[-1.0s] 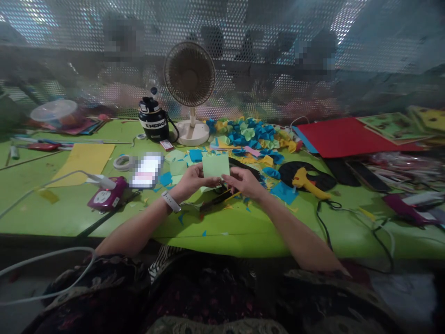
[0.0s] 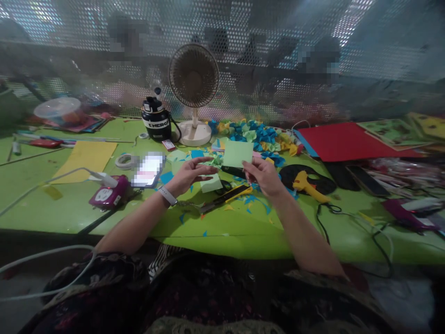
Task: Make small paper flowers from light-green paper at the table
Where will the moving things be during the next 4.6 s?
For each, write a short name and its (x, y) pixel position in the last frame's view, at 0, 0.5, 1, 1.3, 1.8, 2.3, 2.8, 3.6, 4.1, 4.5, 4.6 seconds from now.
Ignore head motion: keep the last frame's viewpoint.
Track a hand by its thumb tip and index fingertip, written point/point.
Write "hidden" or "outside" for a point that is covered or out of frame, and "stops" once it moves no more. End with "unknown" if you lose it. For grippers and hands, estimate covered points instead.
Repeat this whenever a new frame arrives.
light-green paper square: (238, 154) (211, 165) (209, 162) (207, 160) (208, 161) (212, 168) (211, 174) (209, 168) (202, 172) (205, 166) (208, 171)
black-and-yellow cutter and pencils: (226, 198) (219, 201) (228, 195) (252, 165) (251, 166) (245, 172) (244, 175) (238, 176) (230, 180) (235, 183) (249, 166)
left hand: (213, 167)/(213, 160) (211, 164)/(204, 168) (211, 165)/(197, 169) (211, 164)/(201, 167) (211, 164)/(208, 163) (215, 168)/(207, 169) (216, 167)/(215, 172) (210, 162)/(210, 167) (211, 163)/(211, 169) (207, 158)/(204, 163) (210, 161)/(205, 168)
right hand: (239, 164)/(245, 173) (239, 199)/(228, 193) (243, 199)/(230, 195) (258, 172)/(255, 164) (256, 172)/(253, 164) (251, 177)/(242, 171) (251, 180)/(241, 174) (246, 181)/(236, 175) (240, 184)/(230, 179) (240, 189)/(228, 184) (248, 174)/(241, 166)

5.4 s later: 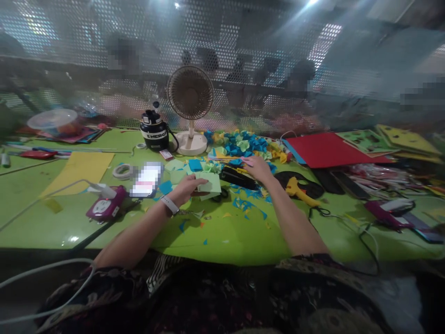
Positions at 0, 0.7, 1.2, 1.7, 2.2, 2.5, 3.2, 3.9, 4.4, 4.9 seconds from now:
light-green paper square: (208, 183) (222, 178) (219, 183) (214, 181) (215, 182) (213, 179) (216, 176) stops
black-and-yellow cutter and pencils: (235, 161) (241, 167) stops
left hand: (211, 180)/(205, 181) (211, 184)/(208, 185) (210, 173)/(213, 178) (211, 173)/(207, 177) (216, 181)/(214, 183) (213, 177)/(210, 180) (209, 170)/(215, 175) (218, 182)/(220, 182) stops
right hand: (243, 166)/(242, 161) (227, 172)/(234, 175) (223, 176)/(230, 179) (219, 180)/(225, 183) (223, 177)/(226, 179) (228, 181)/(222, 170) (220, 177)/(222, 181) (219, 178)/(226, 184) stops

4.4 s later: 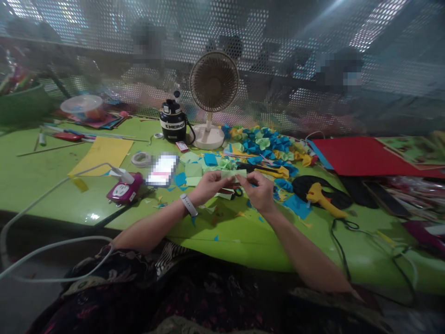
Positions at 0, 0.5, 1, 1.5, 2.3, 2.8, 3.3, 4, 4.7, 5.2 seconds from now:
light-green paper square: (234, 175) (235, 175) (233, 174) (233, 176) (241, 168) (237, 169) (234, 171) (232, 179) stops
left hand: (237, 178)/(237, 181) (237, 178)/(237, 181) (236, 176)/(233, 181) (237, 180)/(234, 185) (233, 176)/(230, 178) (226, 165)/(223, 169) (228, 167)/(224, 173) (231, 174)/(223, 180) (235, 181)/(234, 184) (234, 179)/(236, 186)
right hand: (238, 176)/(244, 184) (239, 175)/(247, 184) (245, 170)/(247, 177) (235, 179)/(239, 185) (246, 169)/(248, 181) (238, 174)/(240, 181) (232, 178)/(234, 184) (241, 184)/(231, 180) (236, 178)/(237, 180) (234, 180)/(239, 183)

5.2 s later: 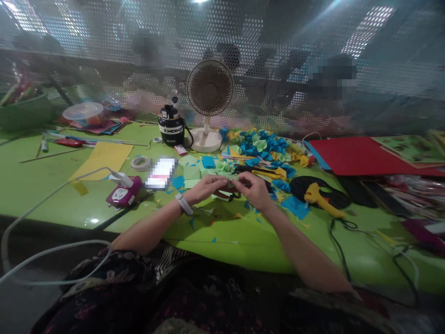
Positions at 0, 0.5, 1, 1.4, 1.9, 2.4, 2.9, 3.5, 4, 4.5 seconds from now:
light-green paper square: (230, 179) (231, 180) (231, 182) (230, 181) (230, 180) (230, 181) (229, 180) (229, 178) (233, 183) (220, 167)
left hand: (231, 180)/(233, 187) (231, 181)/(233, 188) (229, 179)/(226, 188) (235, 187)/(228, 191) (235, 187)/(226, 190) (234, 186)/(227, 190) (234, 185)/(224, 190) (234, 184)/(227, 190) (235, 188)/(228, 194) (221, 164)/(218, 170)
right hand: (231, 181)/(235, 185) (230, 182)/(236, 186) (232, 177)/(238, 182) (231, 179)/(239, 186) (233, 179)/(240, 186) (234, 178)/(239, 185) (231, 180)/(239, 189) (229, 182)/(239, 189) (235, 177)/(241, 188) (253, 164)/(254, 175)

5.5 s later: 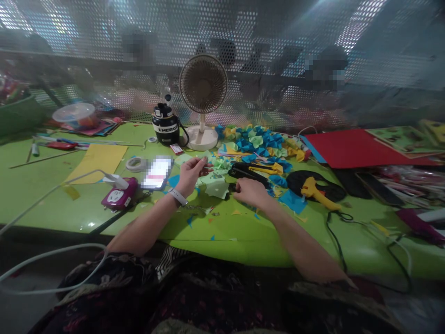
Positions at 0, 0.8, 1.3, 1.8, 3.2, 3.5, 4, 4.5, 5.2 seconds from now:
light-green paper square: (211, 162) (216, 169) (225, 176) (227, 179) (218, 168) (218, 168) (218, 167) stops
black-handled scissors: (231, 189) (240, 162) (225, 172) (228, 174) stops
left hand: (209, 157)/(206, 163) (216, 166)/(214, 171) (226, 178)/(221, 185) (228, 180)/(226, 186) (219, 164)/(213, 170) (219, 162)/(213, 170) (219, 163)/(210, 170) (218, 163)/(211, 170) (215, 160)/(211, 168)
right hand: (237, 194)/(237, 192) (252, 170)/(251, 170) (233, 184)/(232, 182) (231, 186)/(233, 178) (221, 187)/(232, 188) stops

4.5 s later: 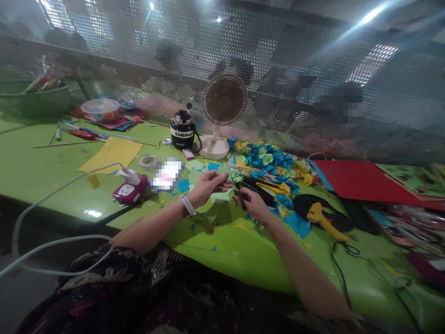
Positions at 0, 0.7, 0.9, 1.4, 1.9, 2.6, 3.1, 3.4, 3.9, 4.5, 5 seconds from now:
light-green paper square: (229, 177) (228, 175) (228, 174) (228, 175) (228, 177) (228, 177) (228, 178) (228, 178) (228, 178) (223, 173) (222, 171)
black-handled scissors: (236, 188) (236, 189) (236, 188) (235, 188) (237, 189) (237, 189) (238, 189) (237, 188) (238, 189) (245, 185) (240, 191)
left hand: (231, 174)/(222, 179) (227, 170)/(222, 177) (228, 170)/(222, 178) (228, 171)/(223, 178) (229, 172)/(223, 179) (230, 173)/(224, 178) (230, 173)/(224, 179) (230, 173)/(224, 179) (229, 174)/(223, 179) (223, 166)/(219, 175) (226, 176)/(224, 167)
right hand: (229, 197)/(239, 201) (229, 198)/(241, 202) (229, 198)/(241, 202) (230, 197)/(241, 201) (230, 197)/(240, 201) (231, 197)/(242, 202) (230, 197)/(242, 202) (231, 196)/(242, 202) (230, 196)/(241, 201) (237, 189)/(248, 196) (239, 198)/(242, 197)

